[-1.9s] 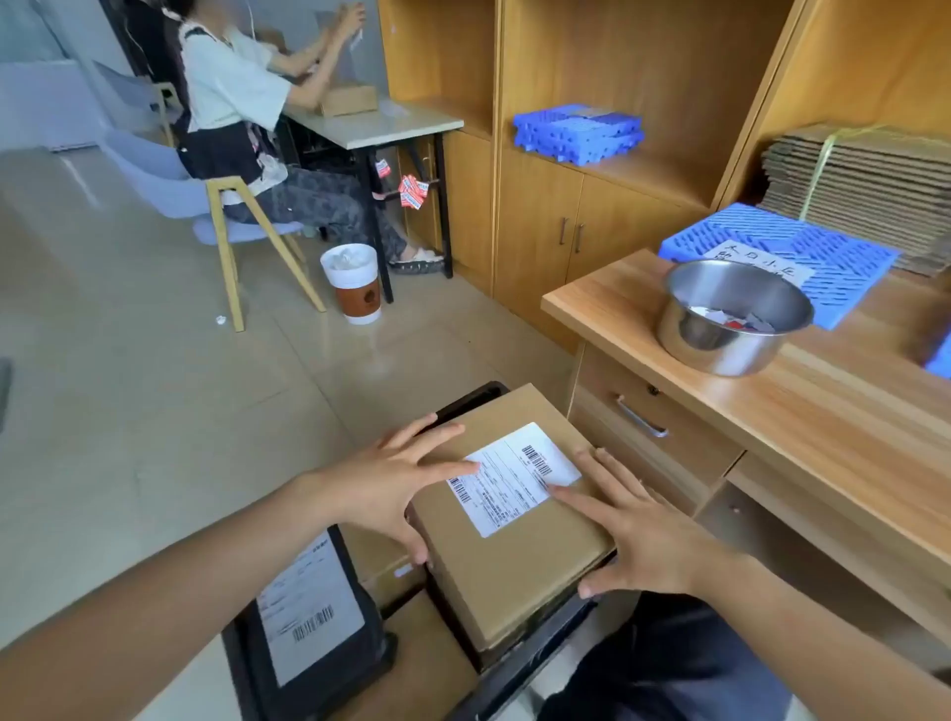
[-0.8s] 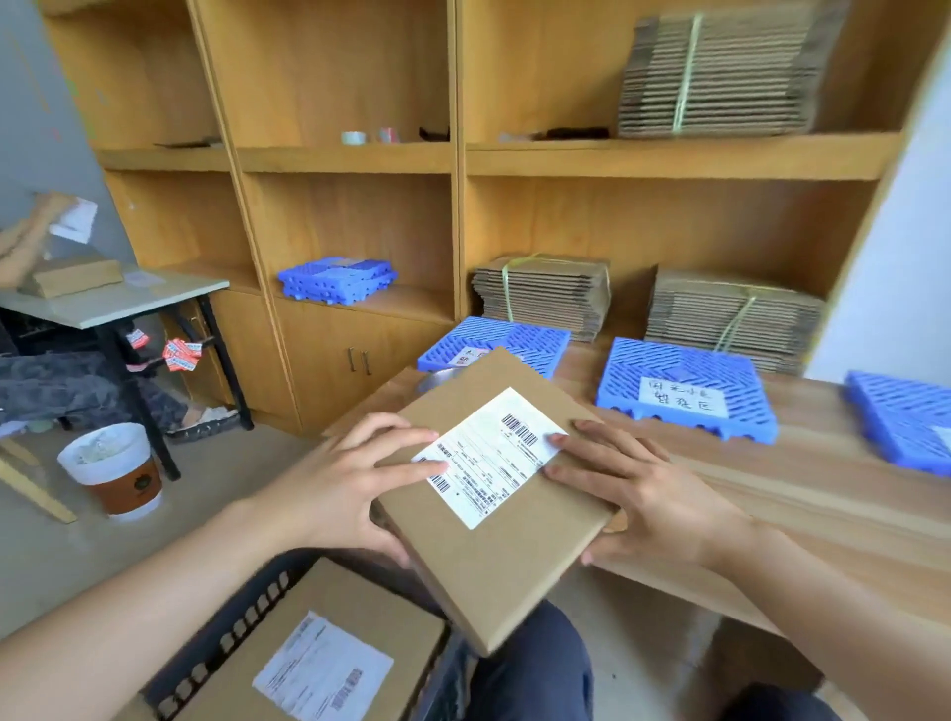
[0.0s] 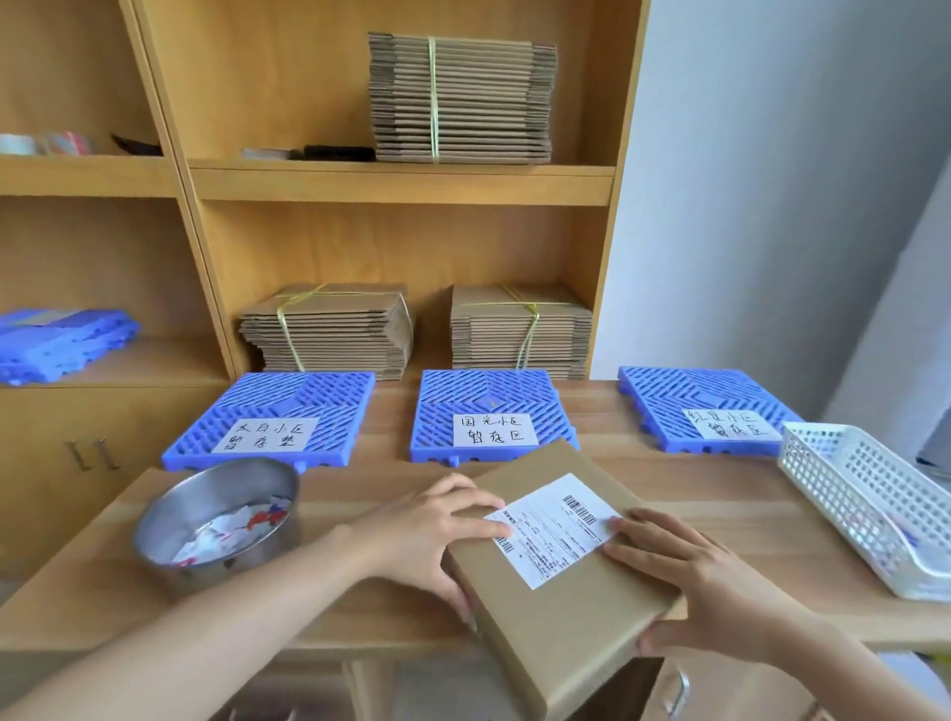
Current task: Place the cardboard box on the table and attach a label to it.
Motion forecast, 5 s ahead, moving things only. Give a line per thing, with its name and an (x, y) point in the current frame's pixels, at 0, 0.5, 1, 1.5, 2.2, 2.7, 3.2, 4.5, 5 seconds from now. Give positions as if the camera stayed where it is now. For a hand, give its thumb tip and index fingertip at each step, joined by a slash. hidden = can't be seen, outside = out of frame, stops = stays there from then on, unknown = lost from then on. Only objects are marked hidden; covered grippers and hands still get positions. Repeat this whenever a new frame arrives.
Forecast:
cardboard box with shipping label and red seal: (562, 565) (528, 541) (506, 538) (494, 561) (499, 535) (492, 529) stops
left hand: (475, 614)/(513, 524) (426, 567)/(482, 524) (459, 633)/(487, 555) (453, 615)/(462, 542) (418, 623)/(462, 545) (410, 571)/(425, 500) (250, 501)/(259, 461) (167, 527)/(195, 501) (331, 484)/(335, 476)
right hand: (640, 650)/(604, 544) (586, 629)/(573, 529) (540, 669)/(541, 573) (523, 543)/(517, 486) (540, 595)/(534, 514) (504, 553)/(508, 491) (313, 497)/(324, 459) (254, 528)/(254, 530) (358, 461)/(356, 463)

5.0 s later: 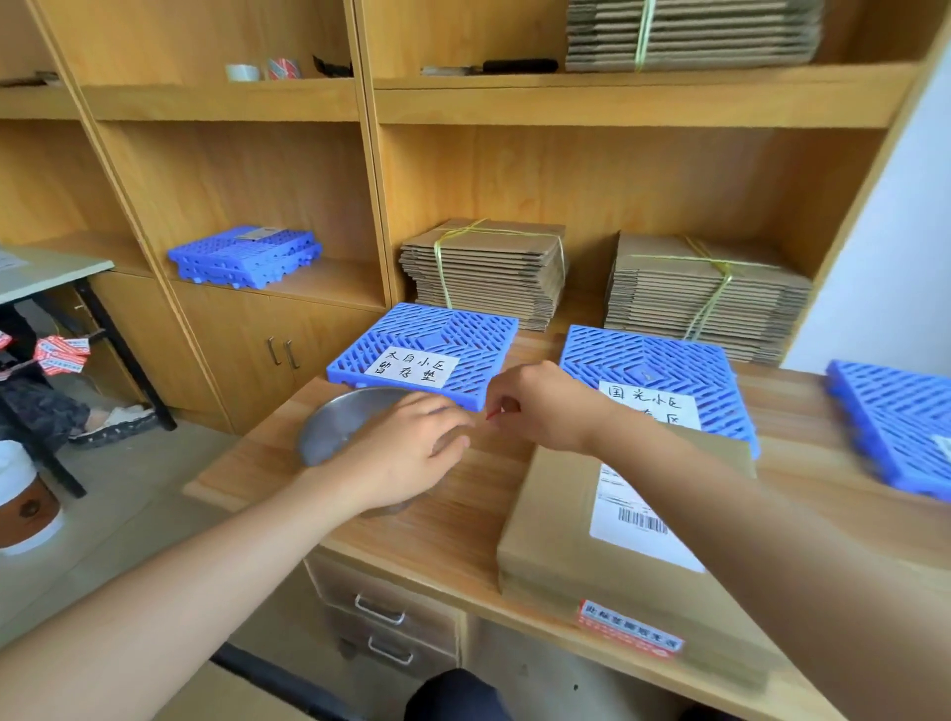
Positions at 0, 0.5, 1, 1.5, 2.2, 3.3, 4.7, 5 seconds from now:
small red round sticker: (493, 415) (673, 452) (689, 475) (661, 478) (635, 474) (634, 471) hidden (743, 449)
left hand: (467, 437)/(471, 428) (661, 447)/(661, 447) (672, 472)/(674, 483) (659, 482)/(659, 487) (632, 480)/(633, 487) (623, 476)/(628, 481) (644, 442)/(640, 448) (633, 429)/(634, 434)
right hand: (497, 418)/(494, 420) (677, 455)/(682, 462) (697, 478)/(697, 493) (665, 476)/(673, 497) (638, 483)/(641, 496) (640, 471)/(640, 485) (718, 453)/(728, 464) (729, 447)/(726, 450)

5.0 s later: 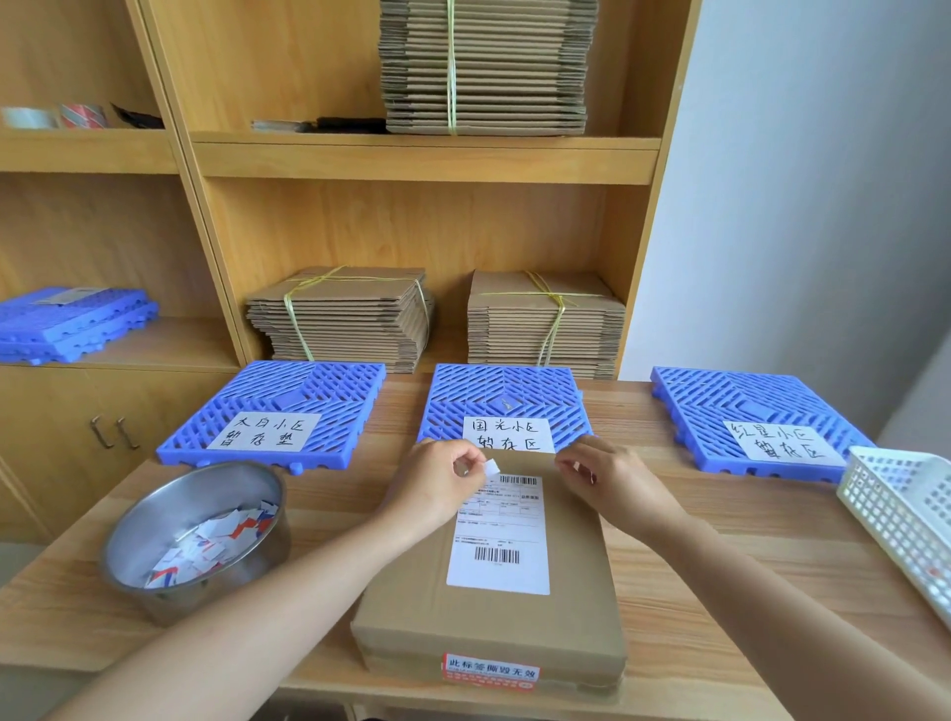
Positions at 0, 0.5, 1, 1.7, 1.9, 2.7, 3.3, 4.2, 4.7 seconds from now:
small red round sticker: (576, 465) hidden hidden hidden (545, 461) hidden hidden hidden hidden
left hand: (482, 464)/(483, 470) (479, 475)/(481, 485) (479, 475)/(481, 483) (478, 476)/(482, 484) (478, 475)/(482, 482) (464, 465)/(469, 470) (457, 479)/(458, 484) (461, 477)/(461, 485) (496, 474)/(493, 484)
right hand: (566, 465)/(563, 469) (554, 464)/(549, 464) (556, 470)/(546, 465) (563, 467)/(547, 459) (566, 466)/(549, 462) (536, 453)/(557, 469) (543, 450)/(561, 446) (550, 452)/(559, 433) (514, 471)/(515, 472)

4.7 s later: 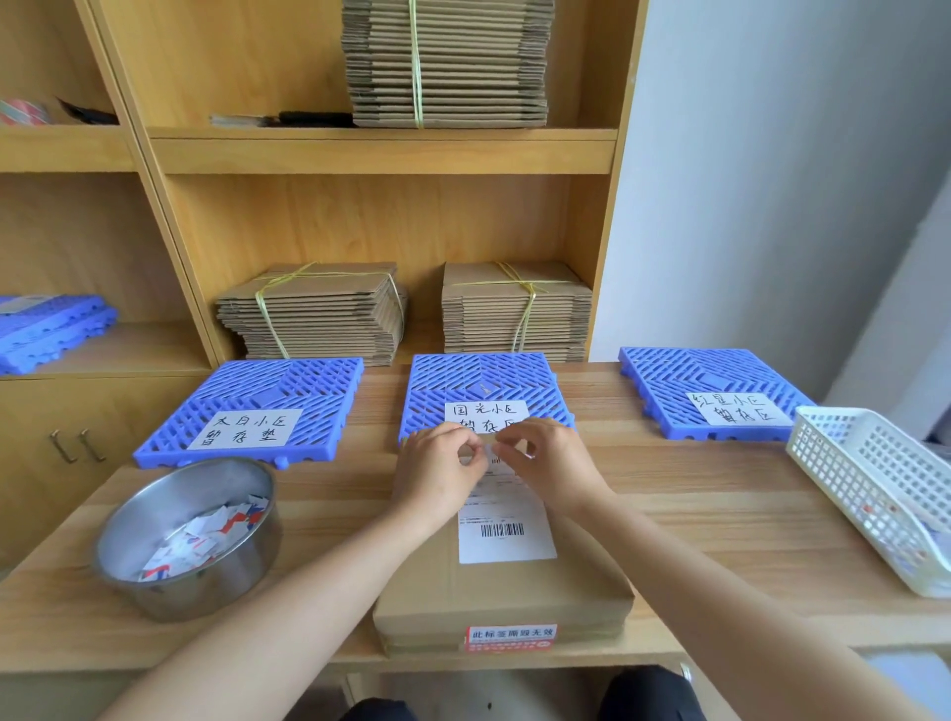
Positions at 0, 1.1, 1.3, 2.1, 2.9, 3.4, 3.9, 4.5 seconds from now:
cardboard box with shipping label and red seal: (504, 538) (504, 538) (504, 538) (504, 538) (501, 535) (517, 519) (619, 391) (688, 337)
left hand: (481, 449)/(477, 459) (815, 457)/(818, 461) (828, 465)/(821, 470) (523, 488)/(498, 512) (483, 662)/(478, 534) (499, 611)/(494, 519) (607, 459)/(601, 384) (680, 383)/(671, 334)
right hand: (497, 446)/(497, 447) outside outside (634, 508)/(654, 522) (549, 651)/(539, 532) (571, 602)/(556, 515) (673, 448)/(658, 383) (728, 382)/(718, 337)

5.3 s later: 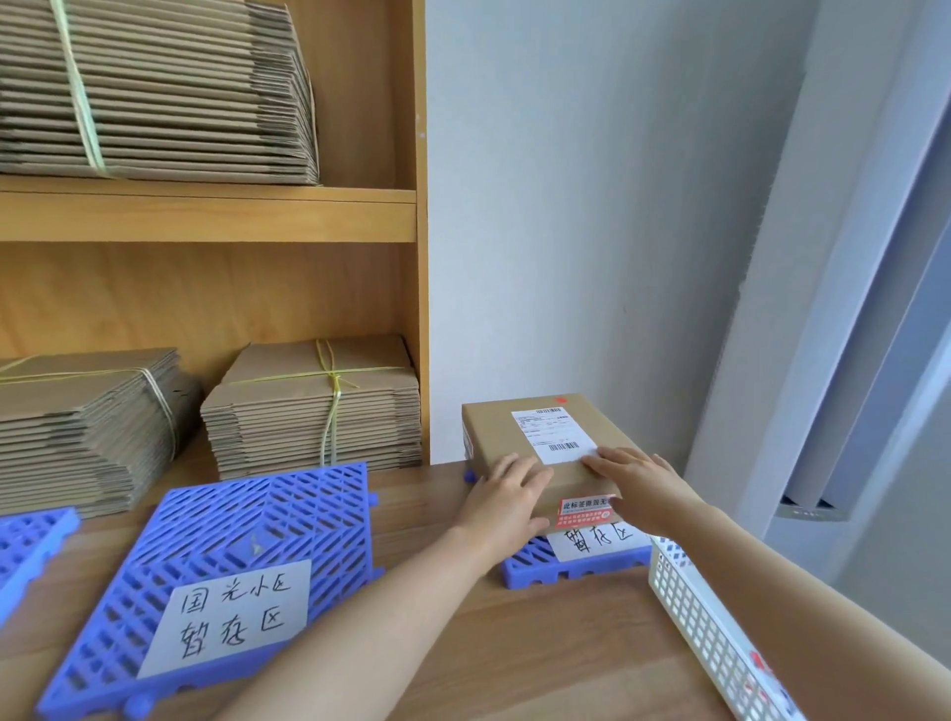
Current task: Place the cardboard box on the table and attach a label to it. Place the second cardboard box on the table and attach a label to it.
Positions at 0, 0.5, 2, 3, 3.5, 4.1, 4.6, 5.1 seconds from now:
left hand: (545, 517)/(544, 465) (438, 528)/(425, 532) unknown
right hand: (617, 494)/(585, 452) (543, 518)/(531, 504) unknown

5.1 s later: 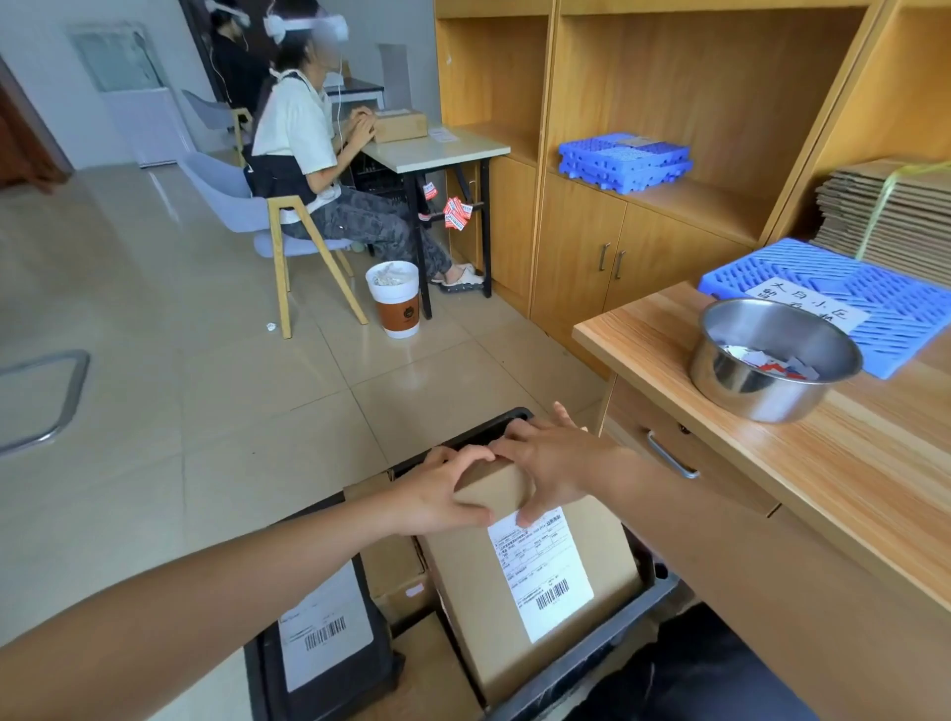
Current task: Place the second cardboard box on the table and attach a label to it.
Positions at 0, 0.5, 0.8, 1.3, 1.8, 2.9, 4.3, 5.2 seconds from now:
cardboard box with shipping label: (532, 572) (541, 487) (674, 390) outside outside outside outside outside
left hand: (495, 520)/(498, 460) (524, 479)/(524, 405) (628, 359)/(664, 246) outside outside outside (748, 340)/(758, 310) (760, 358)/(762, 313)
right hand: (519, 523)/(489, 450) (577, 484)/(555, 385) (708, 395)/(704, 266) outside outside outside (823, 350)/(810, 347) (786, 363)/(777, 368)

